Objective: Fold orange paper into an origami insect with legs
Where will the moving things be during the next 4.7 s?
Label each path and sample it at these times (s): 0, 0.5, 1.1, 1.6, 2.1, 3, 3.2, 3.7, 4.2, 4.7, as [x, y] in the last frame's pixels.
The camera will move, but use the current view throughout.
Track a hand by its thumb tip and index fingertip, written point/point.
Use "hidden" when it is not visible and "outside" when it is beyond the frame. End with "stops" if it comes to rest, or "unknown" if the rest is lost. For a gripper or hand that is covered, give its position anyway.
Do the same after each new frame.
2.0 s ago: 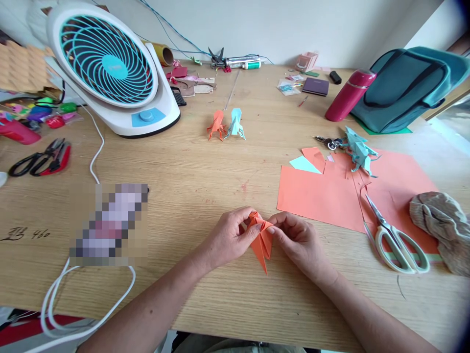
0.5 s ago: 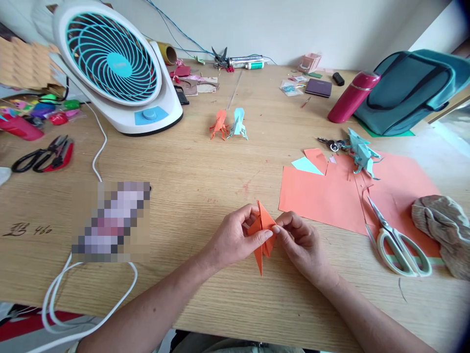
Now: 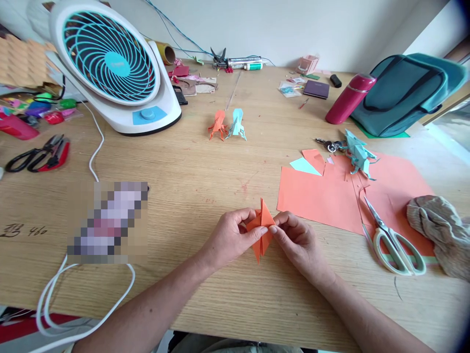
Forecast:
folded orange origami paper: [262, 229] [263, 229] [266, 230] [268, 252] [270, 259] [268, 260] [268, 259] [268, 255] [267, 240] [262, 236]
left hand: [268, 229]/[262, 232] [269, 231]/[266, 231] [265, 234]/[261, 239] [269, 254]/[255, 256] [271, 259]/[253, 258] [271, 261]/[253, 258] [270, 258]/[253, 257] [268, 253]/[255, 254] [268, 238]/[268, 244] [270, 232]/[268, 239]
right hand: [270, 226]/[272, 234] [269, 228]/[271, 237] [283, 217]/[274, 229] [277, 236]/[281, 241] [272, 240]/[278, 245] [270, 244]/[283, 248] [270, 241]/[281, 246] [273, 236]/[282, 244] [281, 222]/[280, 245] [265, 236]/[268, 253]

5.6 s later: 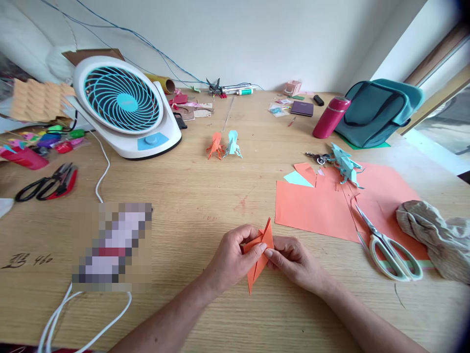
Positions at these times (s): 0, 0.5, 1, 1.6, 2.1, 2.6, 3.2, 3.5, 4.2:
folded orange origami paper: [261, 252] [249, 239] [241, 234] [243, 246] [243, 254] [243, 256] [243, 247] [244, 242] [248, 233]
left hand: [265, 245]/[259, 252] [250, 229]/[238, 240] [245, 220]/[237, 232] [249, 225]/[240, 235] [248, 221]/[238, 236] [244, 214]/[238, 238] [239, 209]/[240, 233] [248, 219]/[237, 236] [254, 225]/[248, 236]
right hand: [262, 253]/[272, 268] [250, 233]/[255, 254] [242, 227]/[250, 247] [239, 241]/[258, 252] [238, 246]/[258, 258] [241, 242]/[257, 259] [246, 235]/[259, 255] [248, 231]/[263, 251] [255, 228]/[258, 251]

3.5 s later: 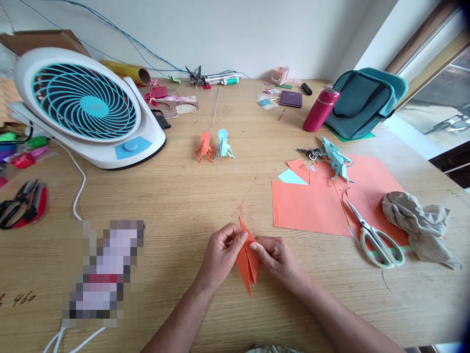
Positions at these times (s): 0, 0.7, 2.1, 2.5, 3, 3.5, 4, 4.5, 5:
folded orange origami paper: [247, 254] [249, 243] [260, 235] [256, 237] [256, 238] [253, 239] [255, 241] [258, 237] [259, 236]
left hand: [249, 231]/[239, 248] [255, 237]/[250, 247] [252, 244]/[254, 231] [250, 238]/[251, 235] [250, 238]/[250, 241] [249, 236]/[248, 231] [253, 237]/[249, 238] [256, 240]/[250, 243] [252, 240]/[246, 250]
right hand: [250, 243]/[265, 259] [256, 238]/[261, 260] [266, 224]/[272, 247] [263, 228]/[272, 249] [261, 229]/[264, 248] [259, 234]/[263, 251] [253, 242]/[256, 246] [255, 242]/[262, 246] [256, 237]/[262, 246]

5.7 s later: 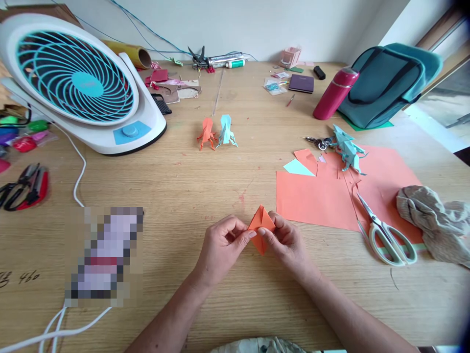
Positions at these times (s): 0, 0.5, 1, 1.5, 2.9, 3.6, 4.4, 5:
folded orange origami paper: [261, 227] [262, 225] [263, 224] [256, 227] [247, 244] [255, 232] [251, 227] [249, 228]
left hand: [254, 230]/[245, 242] [253, 229]/[248, 238] [254, 231]/[253, 234] [253, 230]/[247, 234] [243, 221]/[243, 232] [252, 227]/[244, 238] [247, 222]/[242, 230] [256, 228]/[251, 229]
right hand: [258, 229]/[266, 238] [260, 227]/[266, 235] [261, 225]/[267, 234] [259, 226]/[263, 240] [247, 244]/[261, 252] [252, 233]/[260, 241] [258, 225]/[257, 233] [252, 234]/[257, 240]

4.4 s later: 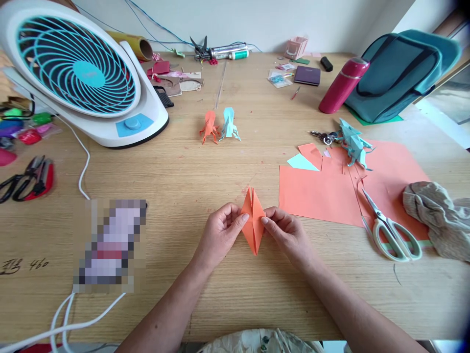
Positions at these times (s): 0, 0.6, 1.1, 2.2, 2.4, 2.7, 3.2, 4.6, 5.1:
folded orange origami paper: [253, 220] [252, 221] [251, 227] [256, 230] [255, 232] [258, 238] [262, 245] [264, 249] [263, 244]
left hand: [250, 215]/[245, 223] [259, 221]/[253, 222] [258, 224]/[252, 228] [253, 227]/[251, 232] [253, 230]/[253, 231] [253, 237]/[256, 237] [249, 243]/[262, 242] [250, 243]/[256, 247] [257, 255]/[262, 254]
right hand: [261, 218]/[260, 226] [254, 227]/[260, 233] [258, 222]/[256, 227] [260, 223]/[263, 229] [264, 225]/[265, 227] [271, 232]/[271, 232] [282, 252]/[279, 251] [282, 255]/[276, 255] [274, 262]/[263, 257]

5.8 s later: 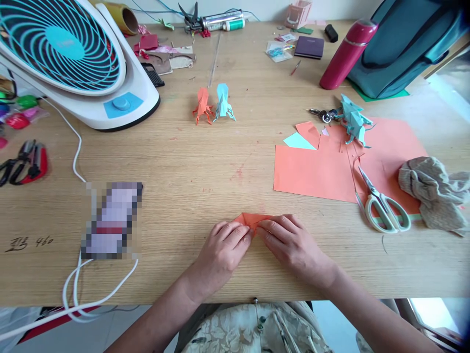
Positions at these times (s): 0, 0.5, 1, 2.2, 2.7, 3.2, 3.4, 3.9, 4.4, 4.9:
left hand: [248, 243]/[255, 234] [248, 233]/[251, 232] [247, 238]/[250, 238] [248, 239]/[248, 243] [247, 239]/[248, 241] [247, 239]/[248, 243] [247, 237]/[250, 239] [247, 235]/[252, 238] [246, 235]/[250, 236] [249, 232]/[252, 236]
right hand: [265, 239]/[254, 236] [262, 233]/[254, 235] [259, 235]/[253, 237] [261, 238]/[247, 228] [261, 238]/[250, 232] [260, 237]/[252, 237] [260, 236]/[254, 238] [264, 233]/[256, 236] [264, 232]/[258, 234] [258, 230]/[257, 233]

